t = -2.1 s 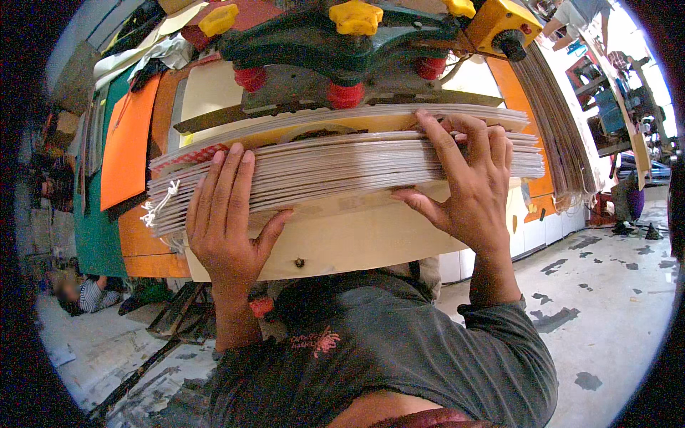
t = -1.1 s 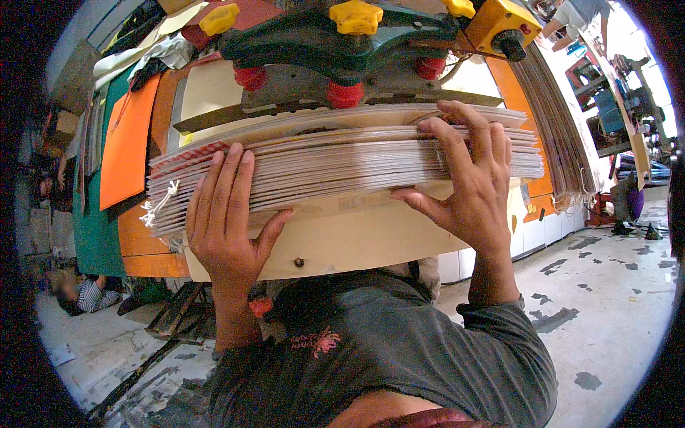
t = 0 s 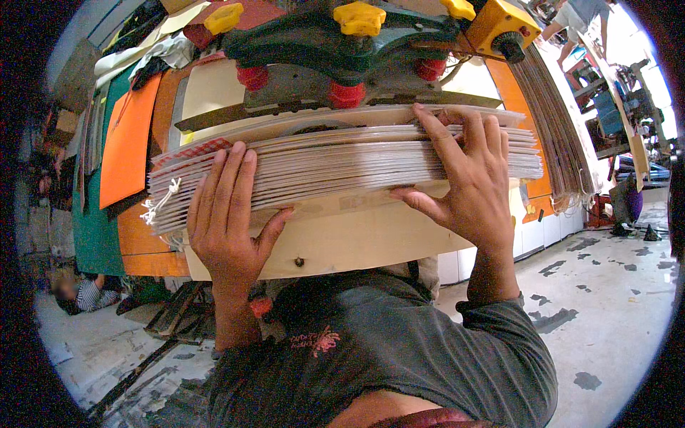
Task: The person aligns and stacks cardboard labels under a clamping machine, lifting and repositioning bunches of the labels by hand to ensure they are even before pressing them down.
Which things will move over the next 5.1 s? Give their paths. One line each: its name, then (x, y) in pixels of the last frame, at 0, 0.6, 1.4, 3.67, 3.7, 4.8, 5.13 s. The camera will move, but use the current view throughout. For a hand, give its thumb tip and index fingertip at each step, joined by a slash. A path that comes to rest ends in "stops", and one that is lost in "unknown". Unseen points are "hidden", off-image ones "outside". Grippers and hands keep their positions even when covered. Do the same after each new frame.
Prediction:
right hand: (400, 193)/(421, 108) (401, 191)/(431, 118) (407, 192)/(426, 116) (400, 191)/(428, 127) (400, 192)/(428, 127) (399, 194)/(430, 136) (399, 192)/(432, 139)

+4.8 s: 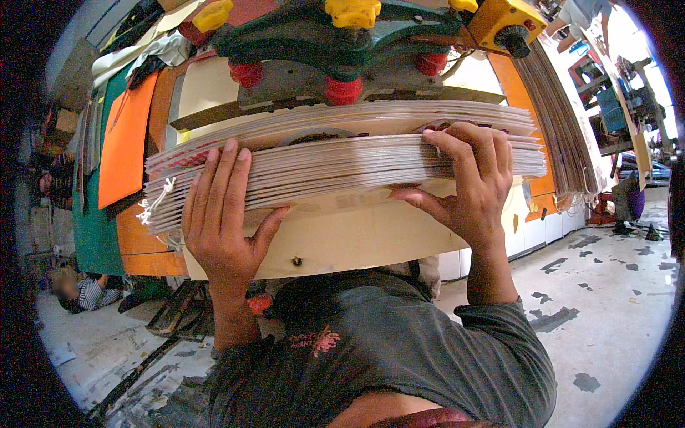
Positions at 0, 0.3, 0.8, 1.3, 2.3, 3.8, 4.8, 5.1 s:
stack of printed cardboard labels: (342, 152) (343, 152) (342, 153) (342, 153) (343, 152) (344, 154) (366, 154) (367, 150)
right hand: (398, 193)/(431, 133) (398, 191)/(433, 136) (398, 191)/(434, 136) (401, 192)/(430, 138) (400, 192)/(435, 142) (400, 192)/(435, 144) (393, 191)/(426, 151) (391, 187)/(429, 151)

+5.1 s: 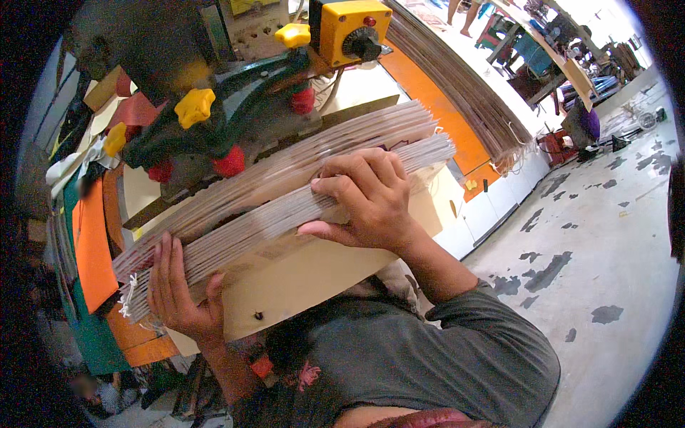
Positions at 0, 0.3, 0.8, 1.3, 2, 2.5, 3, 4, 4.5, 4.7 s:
stack of printed cardboard labels: (273, 204) (264, 205) (245, 218) (245, 217) (252, 215) (249, 214) (268, 210) (267, 214) (264, 215) (259, 215)
left hand: (221, 271)/(172, 240) (213, 270)/(174, 239) (224, 252)/(188, 232) (222, 250)/(187, 229) (214, 249)/(185, 225) (210, 254)/(182, 229) (203, 261)/(177, 231) (201, 276)/(183, 247) (208, 298)/(191, 265) (210, 299)/(190, 267)
right hand: (302, 230)/(324, 185) (301, 226)/(321, 184) (313, 207)/(337, 172) (313, 197)/(336, 165) (309, 199)/(331, 168) (313, 202)/(329, 175) (361, 200)/(359, 178) (388, 204)/(383, 183) (376, 213)/(395, 201) (375, 213)/(394, 202)

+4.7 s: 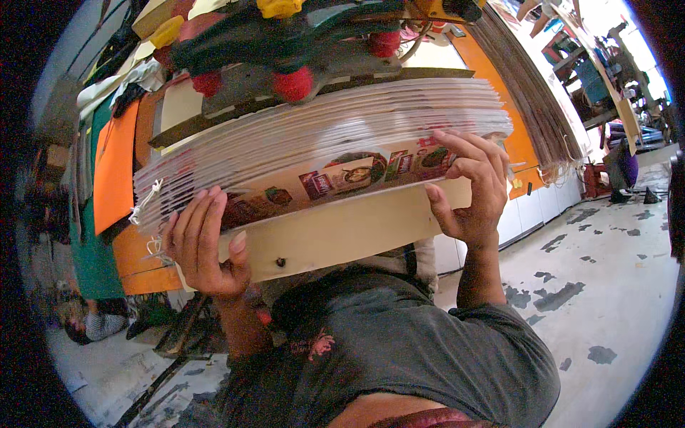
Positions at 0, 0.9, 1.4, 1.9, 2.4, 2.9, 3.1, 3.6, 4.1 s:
left hand: (235, 232)/(220, 194) (260, 229)/(234, 196) (260, 229)/(237, 193) (264, 236)/(242, 204) (262, 230)/(243, 201) (267, 222)/(236, 188) (268, 222)/(239, 190) (272, 223)/(230, 180) (273, 225)/(231, 183)
right hand: (432, 180)/(454, 174) (392, 198)/(417, 127) (400, 196)/(421, 142) (397, 201)/(438, 175) (396, 204)/(433, 169) (381, 197)/(405, 125) (387, 197)/(410, 137) (383, 198)/(415, 153) (374, 201)/(401, 123)

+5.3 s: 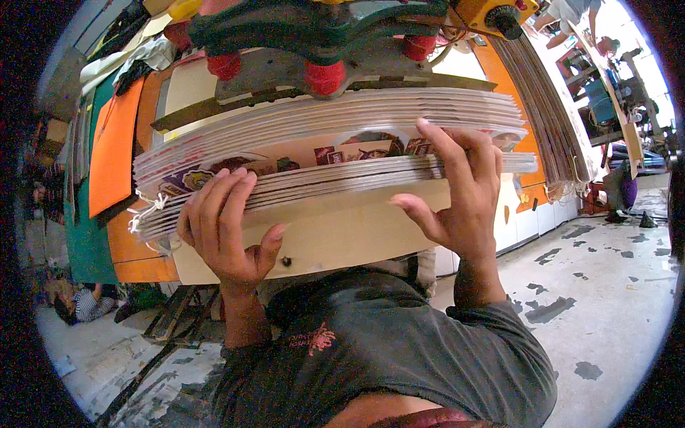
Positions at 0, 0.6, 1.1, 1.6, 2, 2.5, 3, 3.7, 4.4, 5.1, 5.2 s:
left hand: (286, 223)/(247, 175) (288, 220)/(248, 169) (289, 224)/(245, 178) (293, 223)/(252, 175) (291, 222)/(245, 172) (287, 222)/(242, 170) (289, 218)/(248, 168) (291, 222)/(250, 170) (282, 218)/(234, 167) unknown
right hand: (392, 204)/(427, 141) (390, 197)/(421, 137) (385, 205)/(419, 137) (386, 202)/(427, 152) (384, 202)/(425, 153) (375, 202)/(411, 110) (378, 199)/(410, 117) (379, 200)/(419, 148) (374, 202)/(412, 129) (370, 202)/(414, 108) (370, 202)/(415, 109)

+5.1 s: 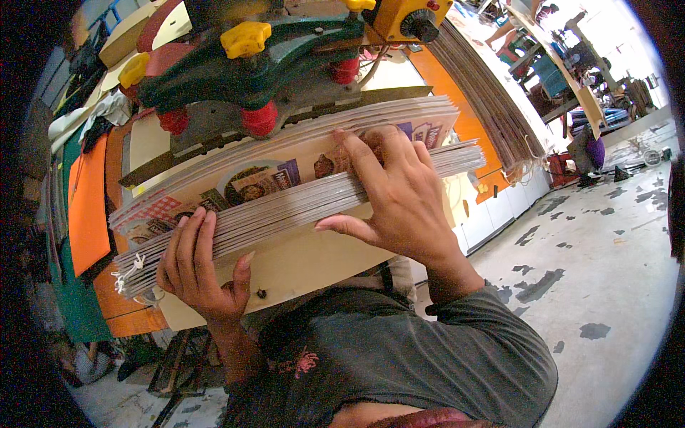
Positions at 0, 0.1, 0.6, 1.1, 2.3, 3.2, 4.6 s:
right hand: (323, 226)/(347, 131) (322, 225)/(348, 131) (320, 227)/(353, 143) (326, 226)/(353, 149) (327, 224)/(353, 161) (316, 227)/(340, 138) (324, 222)/(344, 142)

